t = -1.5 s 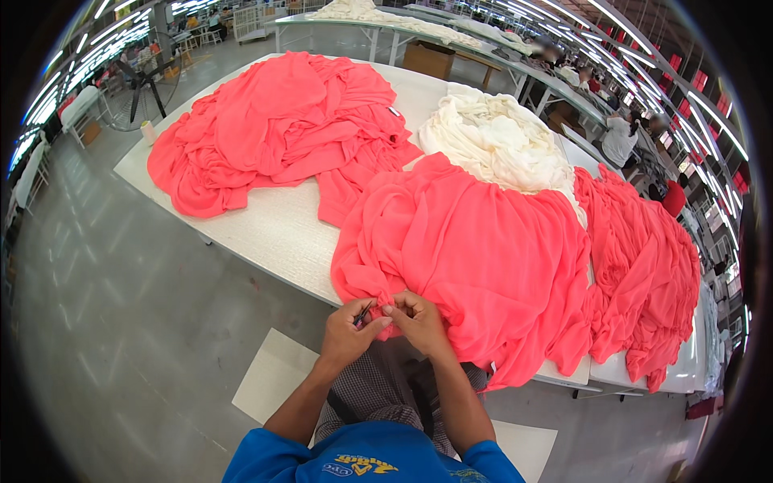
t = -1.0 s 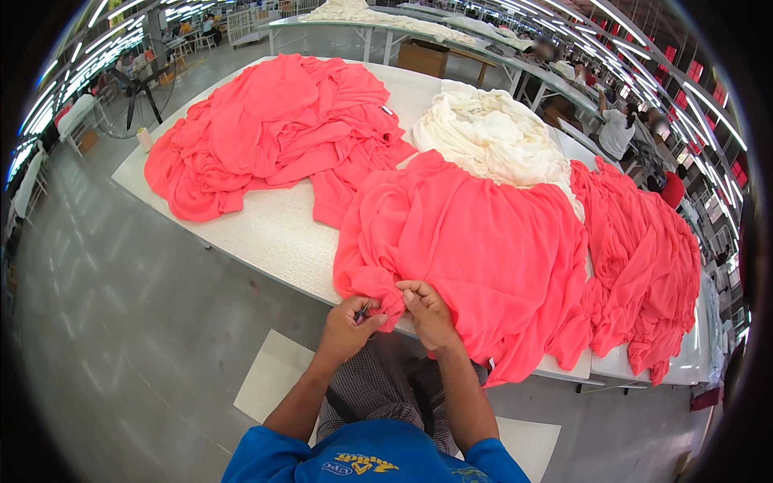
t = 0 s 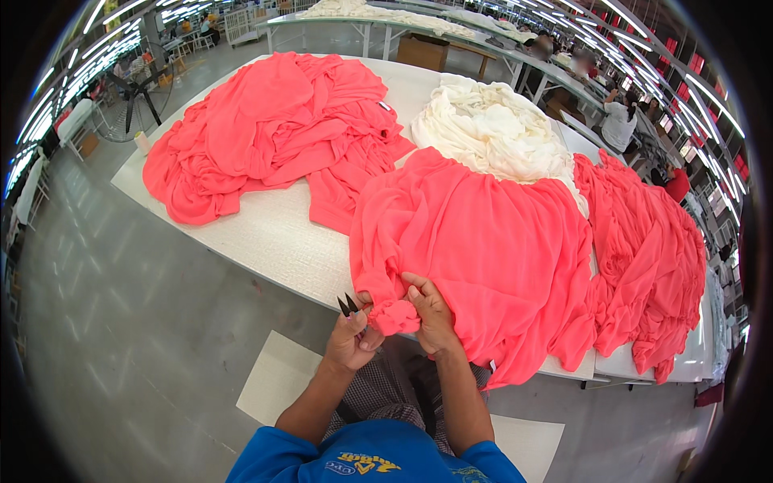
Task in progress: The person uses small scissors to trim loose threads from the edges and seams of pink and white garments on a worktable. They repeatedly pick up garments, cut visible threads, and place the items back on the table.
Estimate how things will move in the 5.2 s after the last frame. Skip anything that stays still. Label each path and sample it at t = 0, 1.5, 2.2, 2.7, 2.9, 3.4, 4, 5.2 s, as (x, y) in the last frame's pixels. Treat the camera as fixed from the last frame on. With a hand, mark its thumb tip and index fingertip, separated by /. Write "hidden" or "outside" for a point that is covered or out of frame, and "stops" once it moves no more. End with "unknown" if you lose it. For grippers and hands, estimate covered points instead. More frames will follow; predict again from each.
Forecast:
small black thread scissors: (350, 310) (353, 321) (354, 316) (355, 315) (355, 315) (355, 316) (346, 332) (414, 352)
pink long-sleeved garment: (477, 254) (472, 258) (473, 256) (472, 256) (472, 256) (473, 257) (475, 257) (487, 268)
left hand: (357, 311)/(373, 297) (375, 333)/(370, 321) (370, 315)/(374, 316) (371, 317)/(376, 314) (374, 316)/(377, 315) (371, 315)/(381, 312) (355, 324)/(355, 316) (433, 355)/(429, 343)
right hand: (413, 287)/(403, 275) (390, 332)/(386, 324) (389, 330)/(385, 312) (394, 317)/(388, 314) (395, 318)/(388, 314) (395, 317)/(388, 313) (375, 344)/(370, 319) (471, 379)/(491, 374)

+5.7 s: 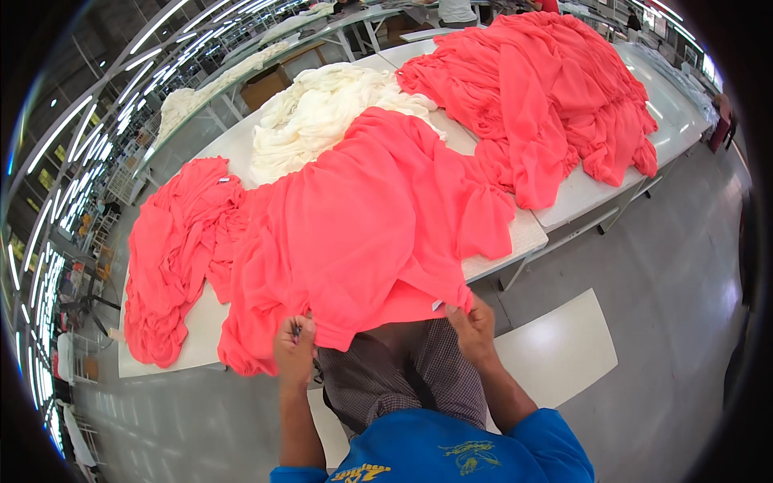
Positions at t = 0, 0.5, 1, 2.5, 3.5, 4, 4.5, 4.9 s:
small black thread scissors: (296, 330) (271, 303) (276, 302) (355, 375) (351, 372) (331, 305) (368, 233) (363, 240)
pink long-sleeved garment: (360, 235) (352, 224) (354, 220) (358, 231) (356, 229) (353, 224) (355, 219) (356, 219)
left hand: (310, 320)/(309, 328) (279, 293)/(286, 303) (284, 291)/(292, 301) (372, 371)/(368, 375) (368, 368)/(363, 366) (345, 303)/(347, 295) (379, 228)/(373, 221) (373, 232)/(370, 234)
right hand: (449, 306)/(444, 300) (457, 279)/(448, 281) (459, 281)/(448, 279) (401, 220)/(398, 211) (405, 199)/(406, 202) (398, 213)/(395, 215) (392, 223)/(388, 224) (393, 218)/(389, 221)

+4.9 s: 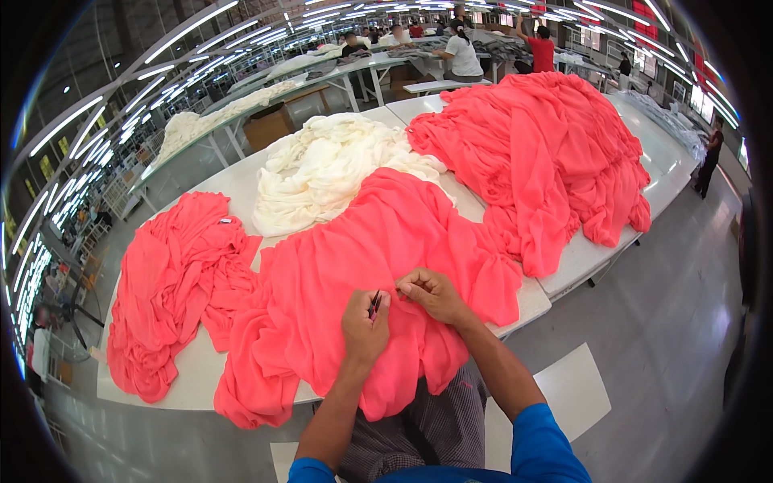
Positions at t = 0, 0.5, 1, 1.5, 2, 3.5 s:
small black thread scissors: (374, 305) (373, 313) (384, 319) (386, 321) (380, 317) (391, 337)
left hand: (385, 298)/(382, 300) (387, 304)/(383, 307) (397, 312)/(393, 314) (401, 313)/(398, 314) (399, 306)/(394, 310) (409, 325)/(407, 325)
right hand: (405, 285)/(400, 287) (410, 278)/(405, 279) (412, 273)/(410, 275) (413, 277)/(410, 279) (406, 292)/(402, 292) (406, 310)/(406, 317)

